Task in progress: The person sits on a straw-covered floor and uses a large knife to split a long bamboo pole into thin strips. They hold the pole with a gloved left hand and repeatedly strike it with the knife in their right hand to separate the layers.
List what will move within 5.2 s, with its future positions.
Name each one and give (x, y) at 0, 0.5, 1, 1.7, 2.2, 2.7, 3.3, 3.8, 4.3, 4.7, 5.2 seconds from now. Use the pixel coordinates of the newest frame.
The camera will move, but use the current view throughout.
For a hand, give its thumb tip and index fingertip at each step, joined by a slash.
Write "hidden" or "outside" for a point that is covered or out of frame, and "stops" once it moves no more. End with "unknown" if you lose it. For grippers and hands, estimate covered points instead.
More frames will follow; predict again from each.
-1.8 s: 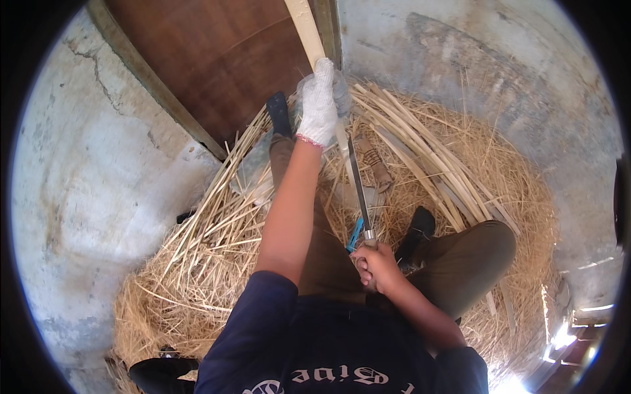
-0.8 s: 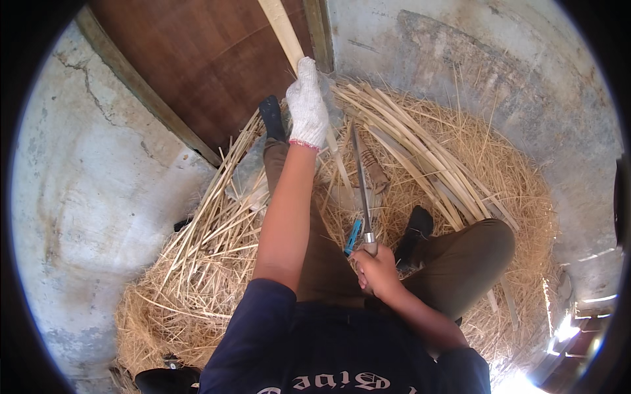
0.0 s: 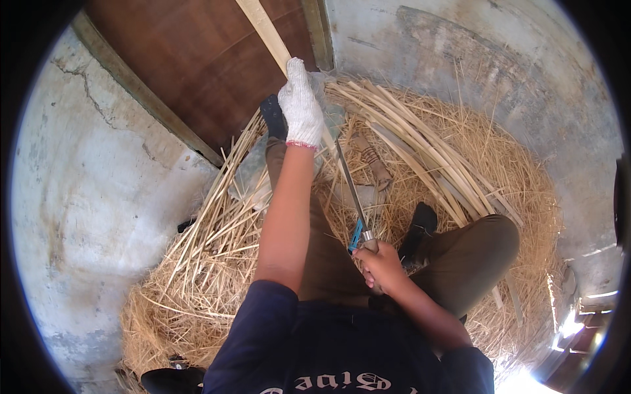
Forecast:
long pale bamboo strip: (325, 133) (324, 128) (310, 110) (313, 122) (320, 117) (326, 116) (325, 114) (311, 119) (305, 122) (311, 127) (303, 125)
large long-bladed knife: (357, 204) (370, 191) (358, 206) (359, 206) (359, 203) (382, 194) (361, 209) (358, 209) (355, 208) (361, 213) (373, 180)
left hand: (292, 58)/(305, 86) (294, 59)/(306, 92) (273, 52)/(303, 73) (247, 45)/(284, 78) (256, 38)/(299, 68) (267, 33)/(307, 64) (265, 35)/(304, 62) (248, 43)/(287, 65) (240, 50)/(277, 71) (247, 47)/(284, 65) (238, 53)/(276, 70)
right hand: (356, 252)/(363, 256) (361, 245)/(367, 249) (356, 253)/(363, 257) (357, 250)/(364, 256) (357, 249)/(364, 255) (364, 244)/(369, 251) (354, 255)/(362, 261) (356, 257)/(366, 263) (357, 253)/(362, 260) (356, 250)/(361, 255) (363, 232)/(369, 239)

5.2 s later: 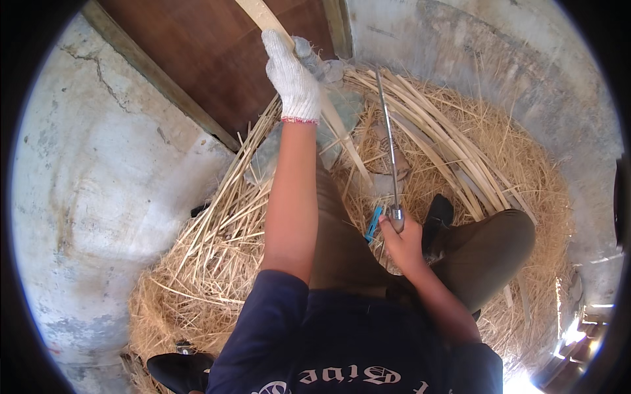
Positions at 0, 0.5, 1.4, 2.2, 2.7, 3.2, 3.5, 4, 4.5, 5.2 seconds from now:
long pale bamboo strip: (327, 108) (329, 109) (345, 112) (346, 113) (348, 112) (341, 112) (339, 114) (345, 110) (354, 117) (254, 108)
large long-bladed knife: (393, 167) (387, 185) (392, 178) (386, 202) (383, 177) (382, 197) (392, 176) (382, 198) (382, 200) (387, 180)
left hand: (261, 34)/(300, 52) (265, 31)/(304, 52) (283, 26)/(321, 45) (283, 28)/(321, 52) (288, 26)/(326, 50) (278, 29)/(315, 49) (274, 30)/(311, 49) (283, 26)/(319, 46) (299, 24)/(335, 50) (40, 157)/(114, 121)
right hand: (382, 220)/(387, 228) (382, 228)/(385, 235) (380, 230)/(384, 235) (376, 234)/(380, 241) (380, 227)/(387, 234) (378, 228)/(386, 236) (383, 221)/(387, 226) (379, 231)/(381, 240) (379, 230)/(385, 237) (378, 220)/(379, 227)

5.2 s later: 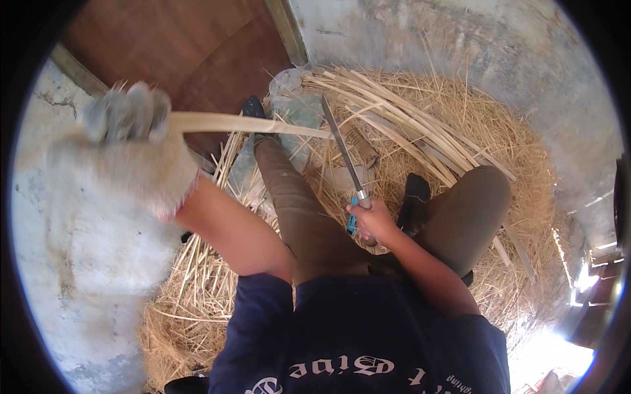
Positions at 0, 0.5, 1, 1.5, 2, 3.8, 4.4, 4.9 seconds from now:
long pale bamboo strip: (202, 122) (201, 193) (176, 206) (177, 205) (239, 107) (292, 115) (290, 115) (285, 114)
large long-bladed knife: (350, 167) (347, 156) (298, 174) (384, 158) (365, 168) (357, 178) (351, 177) (344, 183)
left hand: (45, 184)/(101, 149) (59, 339)/(92, 320) unknown
right hand: (350, 207)/(353, 214) (361, 195)/(368, 200) (349, 205)/(355, 201) (370, 185)/(374, 189) (355, 202)/(363, 207) (351, 213)/(362, 221) (344, 220)/(356, 228) (345, 223)/(358, 229)

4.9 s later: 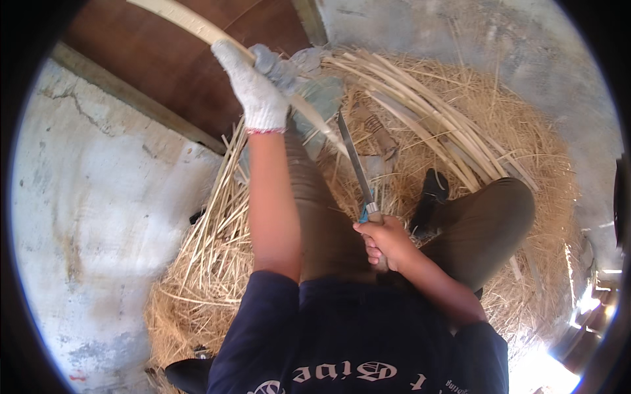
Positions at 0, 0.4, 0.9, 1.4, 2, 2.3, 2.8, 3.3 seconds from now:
long pale bamboo strip: (297, 102) (296, 103) (304, 112) (314, 119) (301, 102) (301, 99) (298, 101) (291, 99)
large long-bladed knife: (361, 179) (362, 180) (364, 164) (371, 160) (358, 179) (364, 180) (362, 181) (371, 166)
left hand: (210, 47)/(260, 72) (213, 48)/(255, 72) (226, 44)/(259, 60) (236, 39)/(271, 53) (227, 42)/(266, 59) (226, 39)/(265, 65) (222, 40)/(261, 68) (214, 48)/(255, 67)

